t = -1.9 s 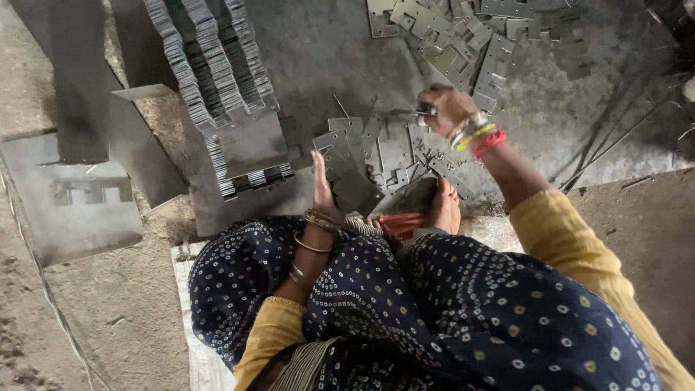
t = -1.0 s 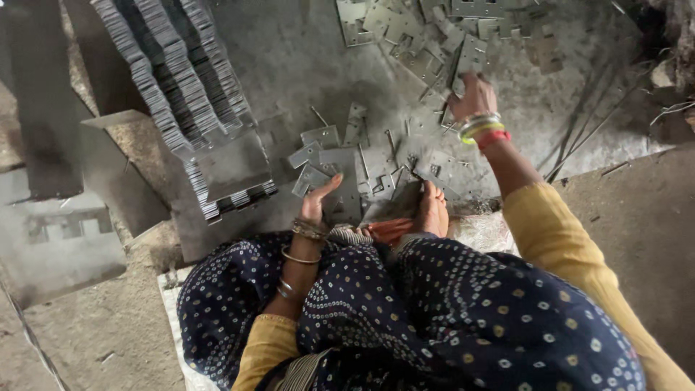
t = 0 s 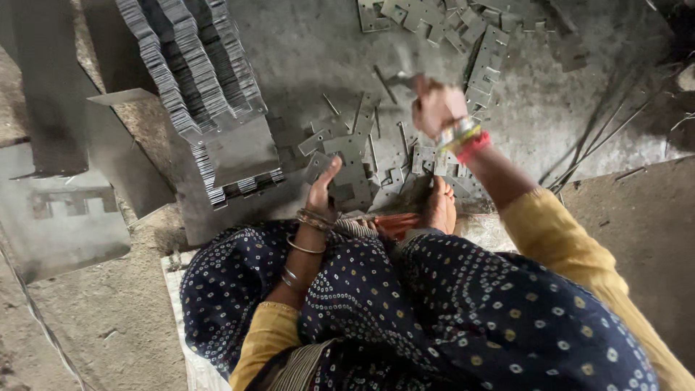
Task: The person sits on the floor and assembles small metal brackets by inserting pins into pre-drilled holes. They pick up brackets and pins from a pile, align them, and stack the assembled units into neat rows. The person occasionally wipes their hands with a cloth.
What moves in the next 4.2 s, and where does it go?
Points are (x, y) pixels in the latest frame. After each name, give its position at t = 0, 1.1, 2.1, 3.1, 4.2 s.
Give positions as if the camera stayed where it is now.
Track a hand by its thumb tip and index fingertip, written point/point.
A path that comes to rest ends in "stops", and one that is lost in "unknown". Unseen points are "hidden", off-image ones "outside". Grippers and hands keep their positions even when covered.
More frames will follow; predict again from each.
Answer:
small dark magnet: (413, 84) (412, 132) (397, 137) hidden (441, 60)
right hand: (420, 102)/(414, 84) (403, 153)/(406, 135) (385, 153)/(394, 133) (455, 48)/(467, 22) (444, 84)/(435, 62)

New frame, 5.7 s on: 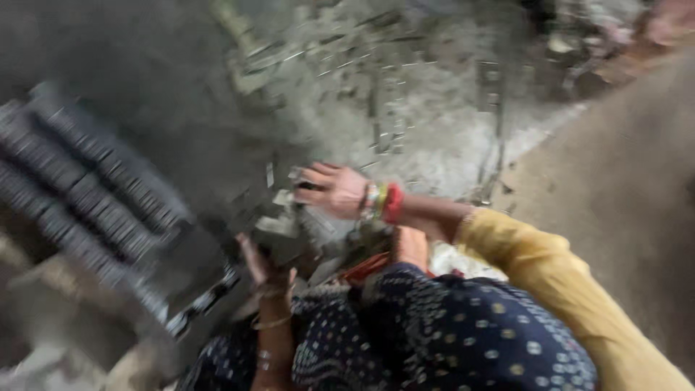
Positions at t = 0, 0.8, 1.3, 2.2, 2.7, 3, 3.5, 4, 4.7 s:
bunch of E-shaped metal plates: (277, 234) (287, 237) (284, 232) (257, 242) (232, 261) (205, 276) (179, 276) (170, 283) (182, 261)
small dark magnet: (301, 180) (312, 116) (310, 222) (342, 188) (294, 203) (262, 230) hidden hidden hidden
E-shaped metal plate: hidden hidden hidden (320, 196) (265, 213) (225, 222) hidden hidden hidden
left hand: (257, 233)/(269, 222) (279, 239)/(292, 233) (279, 238)/(293, 229) (264, 236)/(277, 224) (253, 247)/(263, 234) (234, 261)/(249, 241) (191, 258)/(186, 234) (186, 292)/(100, 290) (209, 260)/(147, 238)
right hand: (322, 201)/(299, 191) (311, 126)/(306, 115) (298, 238)/(291, 209) (335, 197)/(328, 189) (283, 220)/(283, 203) (267, 244)/(247, 227) (235, 234)/(213, 196) (228, 230)/(213, 182) (225, 251)/(213, 187)

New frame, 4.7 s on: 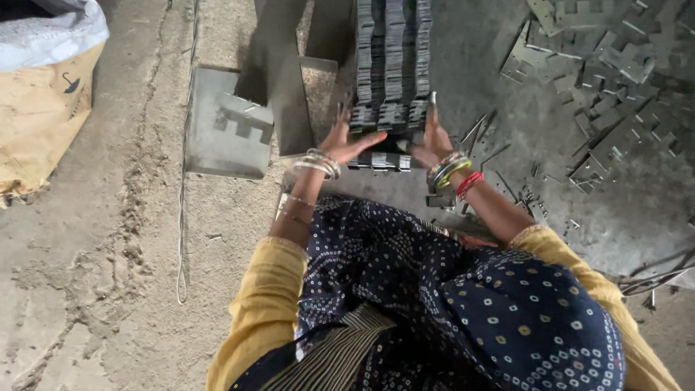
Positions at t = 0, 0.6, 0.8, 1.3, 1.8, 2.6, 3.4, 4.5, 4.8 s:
long thin metal rods: (657, 280) (657, 280) (657, 280) outside outside outside hidden outside outside
left hand: (382, 140)/(353, 95) (347, 110)/(345, 105) (362, 137)/(329, 113) (445, 166)/(447, 152) (437, 164)/(437, 158) (437, 167)/(438, 163) (437, 163)/(434, 161) (438, 170)/(437, 165) (438, 174)/(437, 171)
right hand: (393, 144)/(427, 93) (418, 144)/(440, 108) (482, 142)/(508, 112) (658, 261)/outside outside (616, 173)/(636, 165) (664, 223)/(670, 223) (685, 129)/outside outside

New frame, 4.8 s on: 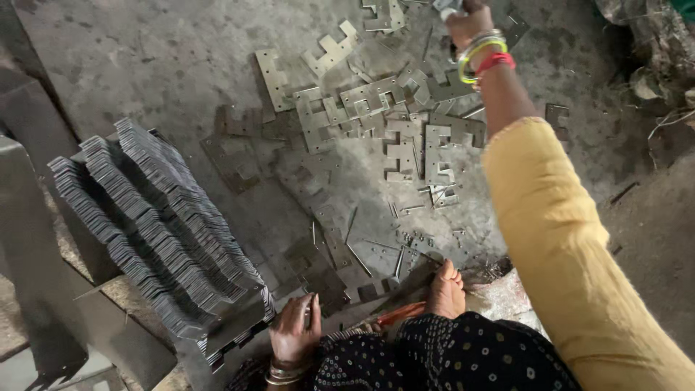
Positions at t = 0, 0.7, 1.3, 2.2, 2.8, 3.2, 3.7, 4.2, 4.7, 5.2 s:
bunch of E-shaped metal plates: hidden hidden hidden hidden (332, 265) (323, 281) (322, 287) (316, 290) (321, 285) (321, 285)
long thin metal rods: (462, 103) (389, 185) (487, 223) (539, 230) stops
left hand: (314, 295)/(311, 293) (317, 292)/(313, 290) (316, 296)/(312, 297) (329, 289)/(326, 288) (324, 266)/(322, 247) (301, 270)/(297, 250) (289, 275)/(310, 256) (277, 284)/(289, 266) (289, 278)/(303, 259) (311, 286)/(291, 262)
right hand: (449, 10)/outside (452, 252)/(454, 219) (491, 254)/(504, 235) (435, 192)/(442, 184) (392, 205)/(412, 180) (384, 249)/(373, 239) (378, 211)/(379, 179) (377, 195)/(373, 169) (382, 178)/(372, 166) (381, 194)/(374, 166)

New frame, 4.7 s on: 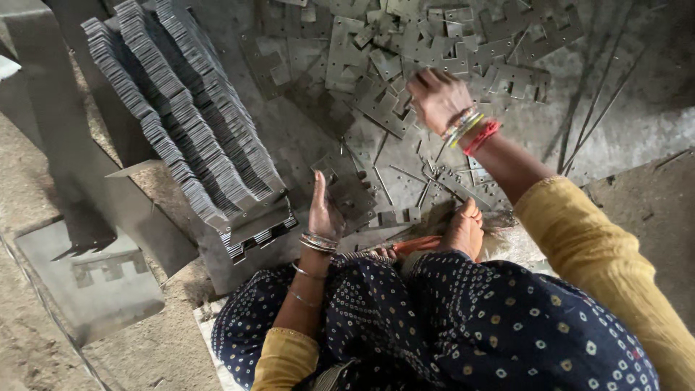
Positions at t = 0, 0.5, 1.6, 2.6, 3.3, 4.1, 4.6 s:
bunch of E-shaped metal plates: (345, 192) (344, 194) (343, 194) (333, 182) (341, 194) (332, 184) (333, 178)
left hand: (316, 177)/(329, 168) (335, 191)/(317, 169) (313, 176)/(331, 167) (314, 176)/(317, 169) (322, 178)/(325, 172) (331, 186)/(333, 179) (329, 188)/(338, 171)
right hand: (421, 89)/(413, 73) (417, 110)/(414, 77) (404, 132)/(384, 113) (421, 151)/(400, 132) (402, 130)/(389, 122) (376, 96)/(395, 72) (361, 124)/(351, 104)

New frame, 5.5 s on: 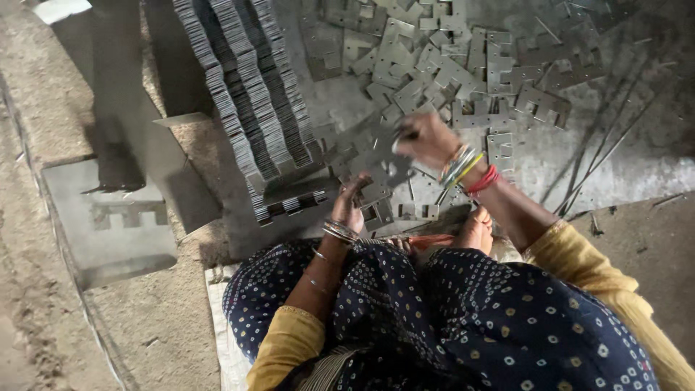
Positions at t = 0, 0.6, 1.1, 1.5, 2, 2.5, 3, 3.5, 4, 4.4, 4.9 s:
small dark magnet: (405, 135) hidden hidden hidden (443, 101) (449, 140) hidden hidden hidden hidden (432, 151)
left hand: (364, 179)/(366, 172) (367, 179)/(363, 173) (363, 178)/(366, 171) (360, 175)/(365, 167) (360, 170)/(364, 164) (350, 163)/(354, 158) (346, 165)/(354, 158) (345, 171)/(343, 160) (346, 167)/(352, 159) (366, 179)/(372, 173) (359, 173)/(354, 174)
right hand: (399, 147)/(396, 132) (416, 108)/(423, 74) (451, 93)/(453, 63) (449, 98)/(459, 67) (440, 106)/(438, 95) (437, 142)/(436, 130) (428, 139)/(423, 112) (454, 140)/(442, 129) (483, 141)/(473, 118) (473, 138)/(474, 117) (427, 153)/(419, 138)

